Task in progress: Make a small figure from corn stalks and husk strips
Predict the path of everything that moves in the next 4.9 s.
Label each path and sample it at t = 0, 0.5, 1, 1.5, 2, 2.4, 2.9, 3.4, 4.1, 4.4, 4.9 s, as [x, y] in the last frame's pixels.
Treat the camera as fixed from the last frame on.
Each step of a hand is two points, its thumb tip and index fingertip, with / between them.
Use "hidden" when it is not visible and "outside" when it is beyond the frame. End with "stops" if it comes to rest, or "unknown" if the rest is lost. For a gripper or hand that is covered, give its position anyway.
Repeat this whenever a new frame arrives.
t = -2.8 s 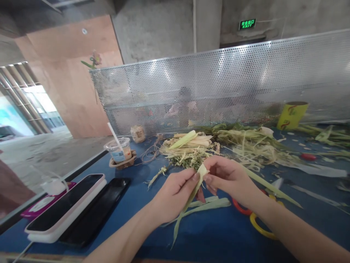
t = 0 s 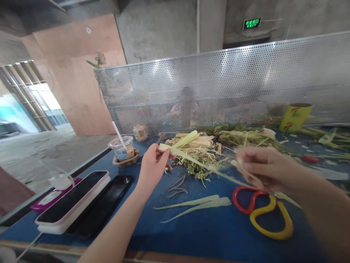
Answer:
narrow corn husk strip: [191, 159] [182, 154] [215, 193] hidden hidden hidden hidden hidden hidden hidden hidden
wide corn husk leaf: [284, 197] [284, 197] [284, 197] [264, 181] [187, 162] [188, 174] [194, 178] [193, 179] [202, 189] [206, 202] [211, 202]
left hand: [171, 149]/[167, 152] [172, 146]/[165, 148] [213, 194]/[212, 186] [215, 193]/[210, 194] [204, 169]/[201, 168] [206, 172]/[202, 159] [199, 167]/[192, 170] [200, 168]/[198, 162] [207, 177]/[199, 188] [213, 187]/[204, 200] [209, 185]/[206, 196]
right hand: [239, 164]/[246, 172] [273, 127]/[275, 129] [250, 138]/[250, 139] [248, 171]/[250, 170] [210, 169]/[203, 164] [203, 172]/[206, 171] [209, 164]/[212, 171] [208, 169]/[210, 172] [207, 172]/[208, 167] [203, 177]/[208, 184] [207, 180]/[212, 188]

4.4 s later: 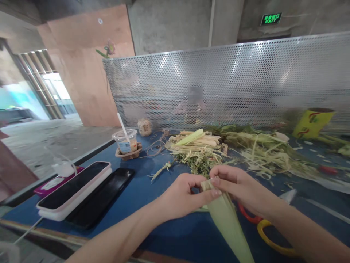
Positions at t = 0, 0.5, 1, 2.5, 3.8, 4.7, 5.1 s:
wide corn husk leaf: [225, 217] [229, 218] [232, 218] hidden [172, 201] [179, 210] [178, 211]
left hand: [219, 191]/[208, 203] [215, 188]/[211, 200] [217, 188]/[213, 197] [170, 196]/[161, 178] [197, 171]/[188, 174] [209, 181]/[193, 182] [210, 188]/[195, 184]
right hand: [209, 179]/[214, 187] [213, 183]/[218, 192] [214, 180]/[219, 187] [274, 136]/[271, 136] [199, 163]/[194, 166] [242, 141]/[244, 130] [204, 180]/[206, 183]

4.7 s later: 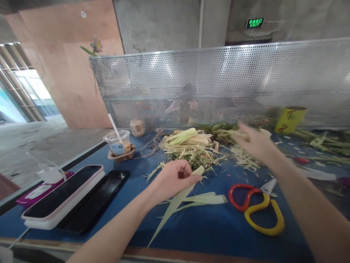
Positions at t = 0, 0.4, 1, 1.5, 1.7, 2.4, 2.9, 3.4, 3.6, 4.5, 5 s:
wide corn husk leaf: [175, 203] [173, 205] [197, 203] hidden hidden hidden hidden hidden hidden hidden hidden
bunch of corn husk strips: [200, 199] [200, 199] [200, 199] [210, 199] [211, 200] [190, 176] [190, 189] [187, 186] [188, 186] [196, 186] [201, 185]
left hand: [202, 176]/[187, 178] [203, 183]/[190, 180] [209, 196]/[205, 191] [212, 203]/[204, 194] [209, 202]/[207, 194] [197, 163]/[193, 165] [188, 157]/[187, 157] [189, 155]/[192, 159] [190, 156]/[189, 159] [195, 170]/[196, 163] [200, 176]/[201, 166]
right hand: [230, 137]/[232, 127] [198, 175]/[199, 178] [217, 195]/[218, 195] [225, 197]/[223, 197] [225, 198]/[225, 200] [198, 158]/[193, 153] [192, 165]/[195, 163] [190, 165]/[198, 165] [191, 165]/[197, 164] [198, 165]/[205, 153] [200, 163]/[202, 158]

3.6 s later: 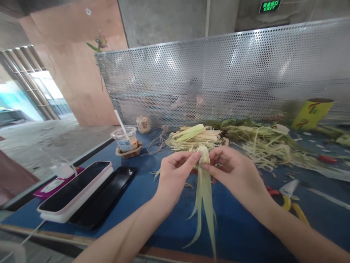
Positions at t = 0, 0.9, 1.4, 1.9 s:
bunch of corn husk strips: [204, 190] [215, 190] [222, 191] [222, 196]
left hand: [201, 154]/[200, 157] [207, 169]/[207, 162] [213, 176]/[215, 165] [217, 181]/[216, 173]
right hand: [203, 164]/[209, 162] [210, 164]/[218, 150] [213, 162]/[215, 156] [216, 172]/[222, 166]

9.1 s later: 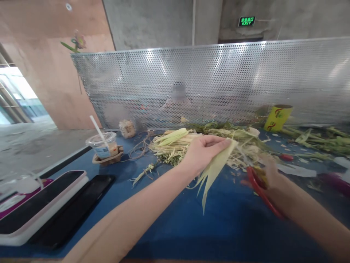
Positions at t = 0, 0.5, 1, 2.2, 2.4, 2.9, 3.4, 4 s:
bunch of corn husk strips: [215, 167] [179, 183] [181, 188] [160, 162] [158, 158] [150, 155] [159, 165] [155, 192]
left hand: [232, 141]/[231, 144] [187, 152]/[189, 153] [190, 159]/[191, 160] [153, 139]/[155, 137] [147, 135]/[149, 135] [132, 137]/[133, 137] [132, 174]/[129, 183] [173, 166]/[181, 181]

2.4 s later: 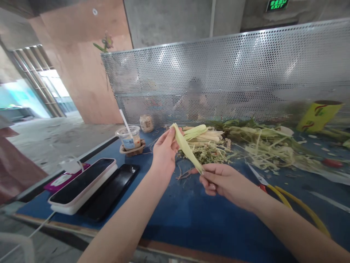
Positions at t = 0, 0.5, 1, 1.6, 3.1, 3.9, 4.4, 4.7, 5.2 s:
bunch of corn husk strips: [187, 150] [179, 147] [191, 157] [190, 182] [155, 163] [186, 185] [188, 185] [189, 187] [193, 188]
left hand: [176, 127]/[177, 128] [162, 128]/[162, 129] [163, 163]/[160, 172] [210, 158]/[217, 173] [164, 132]/[162, 140] [194, 147]/[193, 162] [193, 150]/[179, 129] [197, 149]/[184, 132] [199, 149]/[189, 132]
right hand: [199, 172]/[193, 175] [201, 165]/[210, 178] [224, 139]/[238, 155] [213, 155]/[226, 168] [183, 155]/[181, 157] [196, 148]/[193, 143] [196, 156]/[190, 150] [193, 154]/[191, 153] [197, 146]/[194, 150]

